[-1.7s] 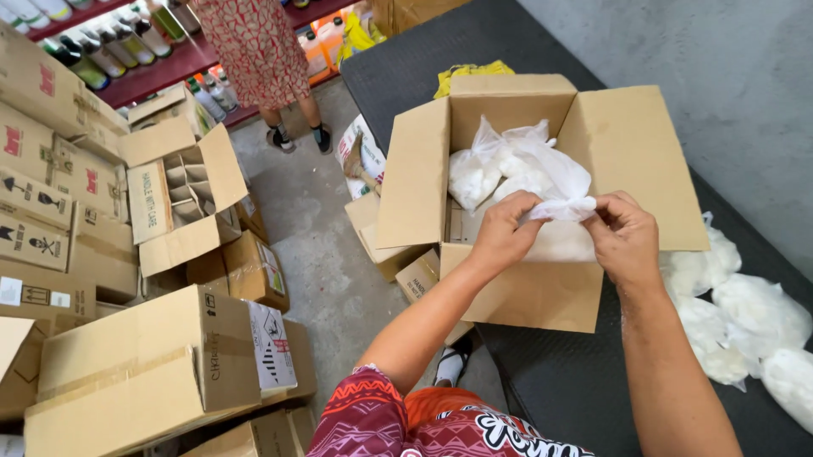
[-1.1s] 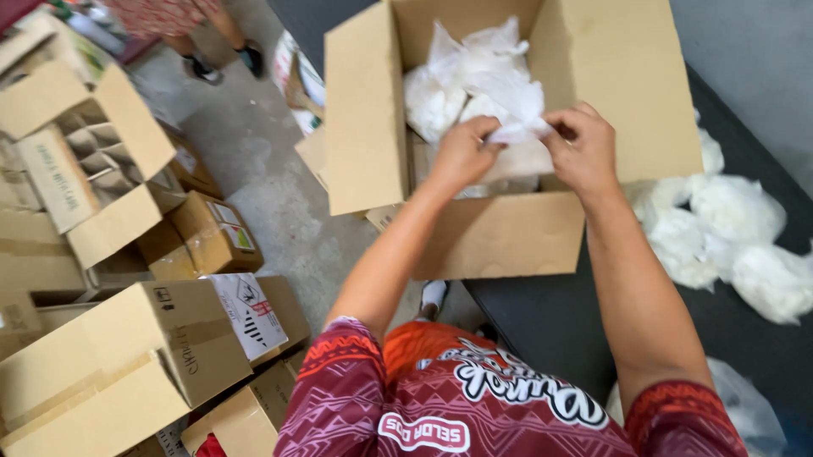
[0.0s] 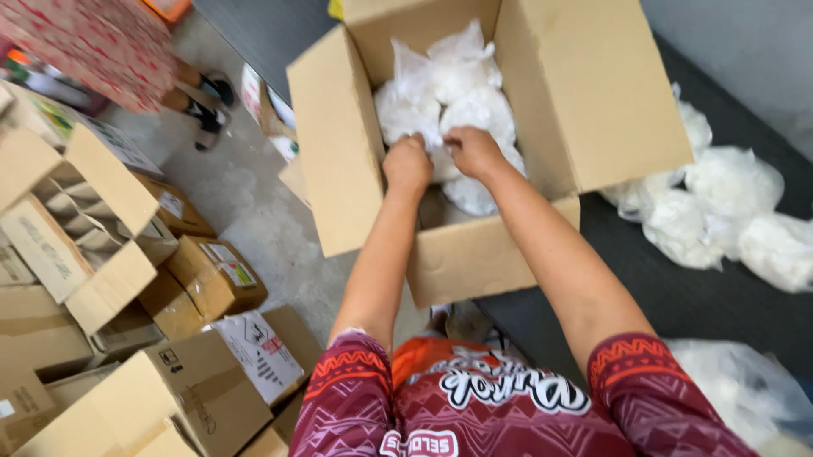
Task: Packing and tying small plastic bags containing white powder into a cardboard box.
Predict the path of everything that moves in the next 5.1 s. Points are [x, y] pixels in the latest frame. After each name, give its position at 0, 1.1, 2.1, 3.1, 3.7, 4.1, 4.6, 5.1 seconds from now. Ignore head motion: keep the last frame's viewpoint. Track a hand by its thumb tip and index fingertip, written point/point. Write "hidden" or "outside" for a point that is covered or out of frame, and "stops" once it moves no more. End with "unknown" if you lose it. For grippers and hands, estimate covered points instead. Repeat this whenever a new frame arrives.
small plastic bag of white powder: [441, 159] [401, 138] stops
small plastic bag of white powder: [683, 228] [683, 228] [702, 220] [703, 225] [650, 285] [627, 216] [495, 160] [465, 168]
left hand: [427, 157]/[419, 149] [592, 232]/[592, 209] [729, 246]/[769, 200] [744, 240]/[762, 234] [680, 295]/[694, 289] [660, 238]/[680, 229] [493, 145]/[494, 133] [456, 154]/[460, 149]
right hand: [450, 148]/[445, 140] [593, 252]/[609, 215] [766, 272]/outside [747, 259]/[760, 253] [707, 310]/[713, 302] [703, 245]/[715, 235] [533, 141]/[533, 132] [490, 155]/[485, 142]

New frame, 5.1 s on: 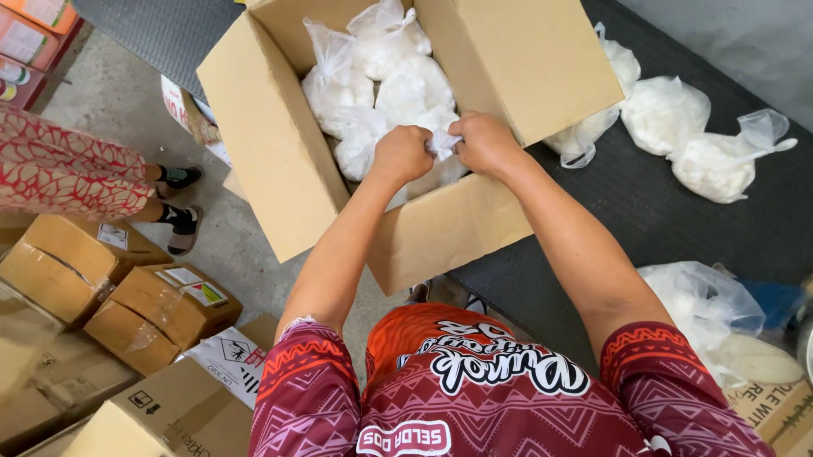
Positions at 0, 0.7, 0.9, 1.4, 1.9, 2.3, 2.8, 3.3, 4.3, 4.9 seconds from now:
small plastic bag of white powder: [437, 160] [444, 142] [446, 134] [451, 114] stops
small plastic bag of white powder: [578, 135] [578, 135] [578, 135] [578, 135] [578, 135] [584, 111] [574, 147] [555, 263] [552, 256] [566, 268]
left hand: [426, 152]/[428, 145] [450, 136]/[449, 129] [507, 131]/[509, 127] [662, 178]/[663, 172] [638, 146]/[639, 142] [610, 131]/[645, 82] [626, 152]/[628, 145] [602, 269]/[606, 260] [576, 236]/[572, 239] [623, 302]/[629, 292]
right hand: [457, 145]/[450, 134] [461, 132]/[456, 126] [522, 132]/[512, 126] [674, 180]/[675, 163] [648, 156]/[650, 137] [614, 151]/[649, 111] [630, 176]/[634, 165] [598, 280]/[599, 273] [616, 326]/[611, 308] [646, 317]/[638, 318]

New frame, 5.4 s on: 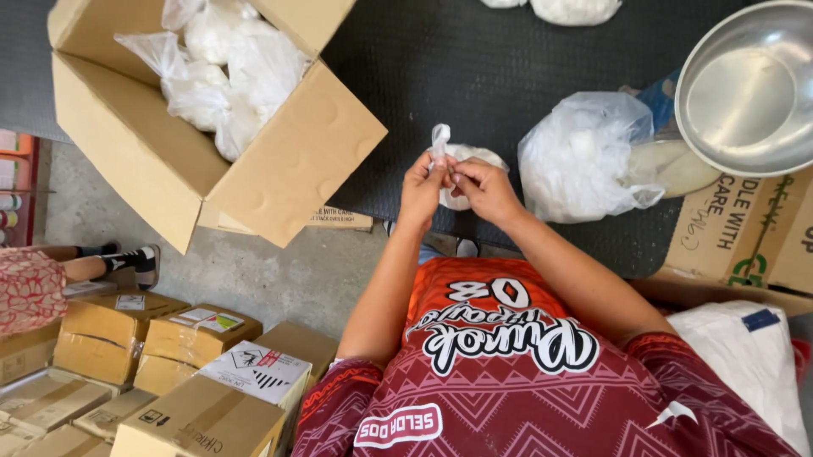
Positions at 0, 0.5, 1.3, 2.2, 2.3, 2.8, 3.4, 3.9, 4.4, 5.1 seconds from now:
small plastic bag of white powder: [466, 175] [444, 196] [469, 201] [462, 195] [462, 201] [454, 199] [454, 186] [449, 189] [450, 187] [443, 189]
left hand: [444, 160]/[454, 163] [441, 162]/[452, 144] [471, 180]/[477, 168] [463, 171]/[462, 173] [460, 171]/[458, 172] [452, 177]/[451, 178] [452, 173]/[448, 173] [450, 175]/[445, 173] [452, 175]/[450, 171] [436, 167]/[433, 173]
right hand: [454, 178]/[447, 173] [453, 186]/[447, 164] [480, 175]/[475, 172] [466, 177]/[473, 172] [466, 183]/[468, 176] [456, 182]/[448, 176] [461, 176]/[454, 173] [456, 177]/[454, 174] [462, 183]/[465, 183] [449, 200]/[447, 196]

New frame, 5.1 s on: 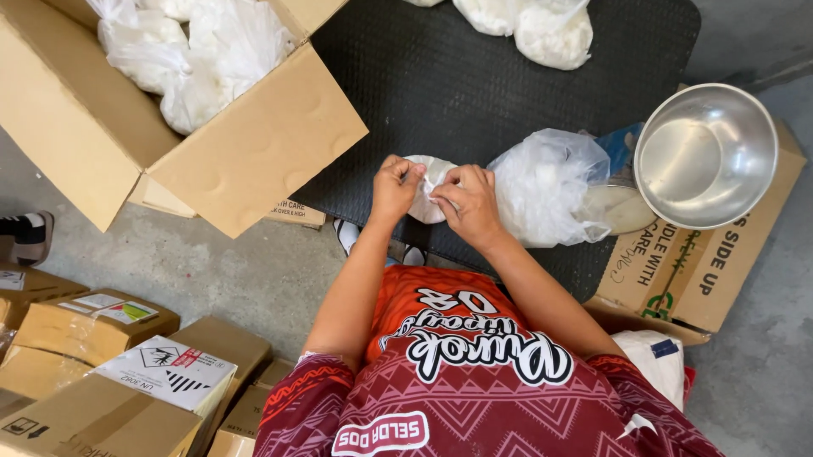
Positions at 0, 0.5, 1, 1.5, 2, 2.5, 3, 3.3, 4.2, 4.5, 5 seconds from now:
small plastic bag of white powder: [428, 189] [445, 187] [454, 202] [361, 173] [129, 133] [160, 147] [205, 171] [217, 158] [267, 101] stops
small plastic bag of white powder: [554, 34] [554, 34] [554, 34] [554, 34] [554, 34] [554, 34] [554, 34] [554, 34] [554, 34] [590, 37] [583, 37]
left hand: [423, 167]/[418, 173] [431, 211]/[435, 167] [442, 186]/[437, 179] [345, 165]/[335, 158] [115, 121]/[96, 117] [159, 154]/[147, 152] [200, 179]/[199, 177] [201, 129]/[192, 109] [530, 80]/[550, 62] [545, 54]/[560, 33] [530, 84]/[540, 49]
right hand: [435, 200]/[435, 196] [456, 202]/[447, 172] [468, 179]/[463, 169] [402, 128]/[384, 120] [188, 83]/[169, 73] [191, 125]/[179, 119] [220, 164]/[209, 157] [217, 134]/[199, 118] [524, 98]/[531, 83] [566, 47]/[596, 26] [561, 61]/[557, 58]

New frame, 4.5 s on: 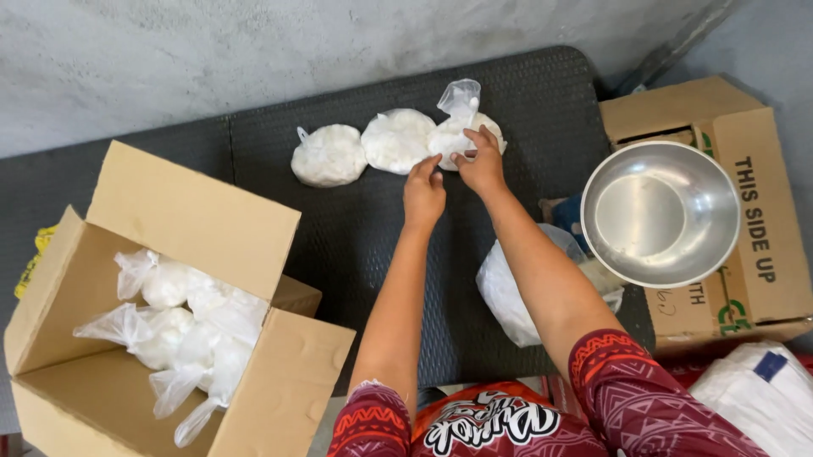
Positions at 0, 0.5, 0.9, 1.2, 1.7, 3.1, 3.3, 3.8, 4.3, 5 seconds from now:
small plastic bag of white powder: [466, 140] [462, 140] [429, 263] [405, 330] [404, 327] [216, 384] [161, 401] [179, 379] [190, 362] [191, 340]
left hand: [438, 175]/[439, 155] [444, 195]/[434, 168] [431, 302]/[405, 260] [409, 371]/[382, 322] [401, 361]/[375, 318] outside/[119, 456] outside/[59, 454] [131, 409]/[123, 402] [157, 382]/[151, 379] [127, 414]/[99, 403]
right hand: [454, 154]/[466, 128] [459, 162]/[454, 161] [414, 284]/[422, 291] [404, 361]/[417, 359] [415, 360]/[413, 309] [241, 365]/[213, 371] [167, 368]/[155, 371] [180, 360]/[172, 363] [192, 352]/[178, 357] [154, 343]/[147, 341]

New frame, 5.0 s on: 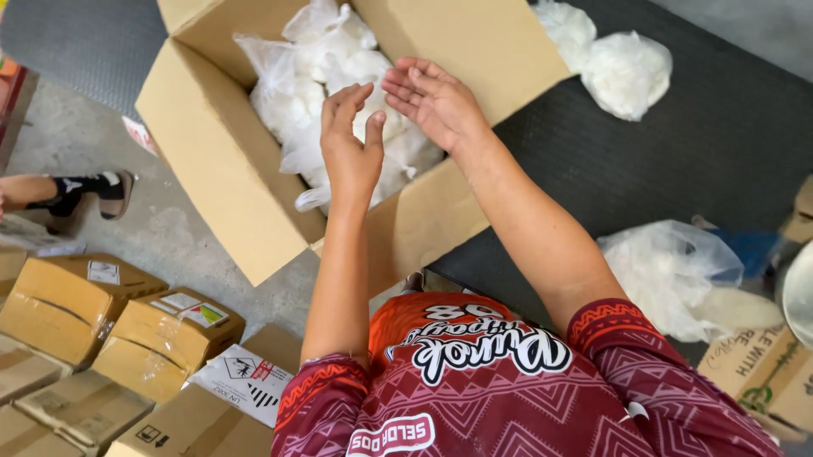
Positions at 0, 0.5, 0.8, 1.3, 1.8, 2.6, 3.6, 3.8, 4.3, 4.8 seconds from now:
small plastic bag of white powder: [626, 74] [626, 74] [626, 74] [678, 50] [673, 66] [557, 198] [533, 215] [529, 205] [537, 214] [535, 216]
left hand: [382, 118]/[373, 87] [600, 166]/[606, 123] [601, 209]/[590, 169] [626, 178]/[619, 151] [626, 161]/[621, 146] [544, 198]/[539, 188] [503, 174]/[506, 173] [494, 169]/[495, 168] [539, 199]/[545, 203] [530, 188]/[528, 169]
right hand: [413, 71]/[402, 64] [591, 90]/[576, 81] [695, 106]/[686, 97] [682, 88]/[685, 84] [663, 89]/[678, 76] [569, 231]/[564, 217] [560, 233]/[563, 233] [554, 230]/[558, 229] [559, 194]/[550, 190] [539, 198]/[534, 189]

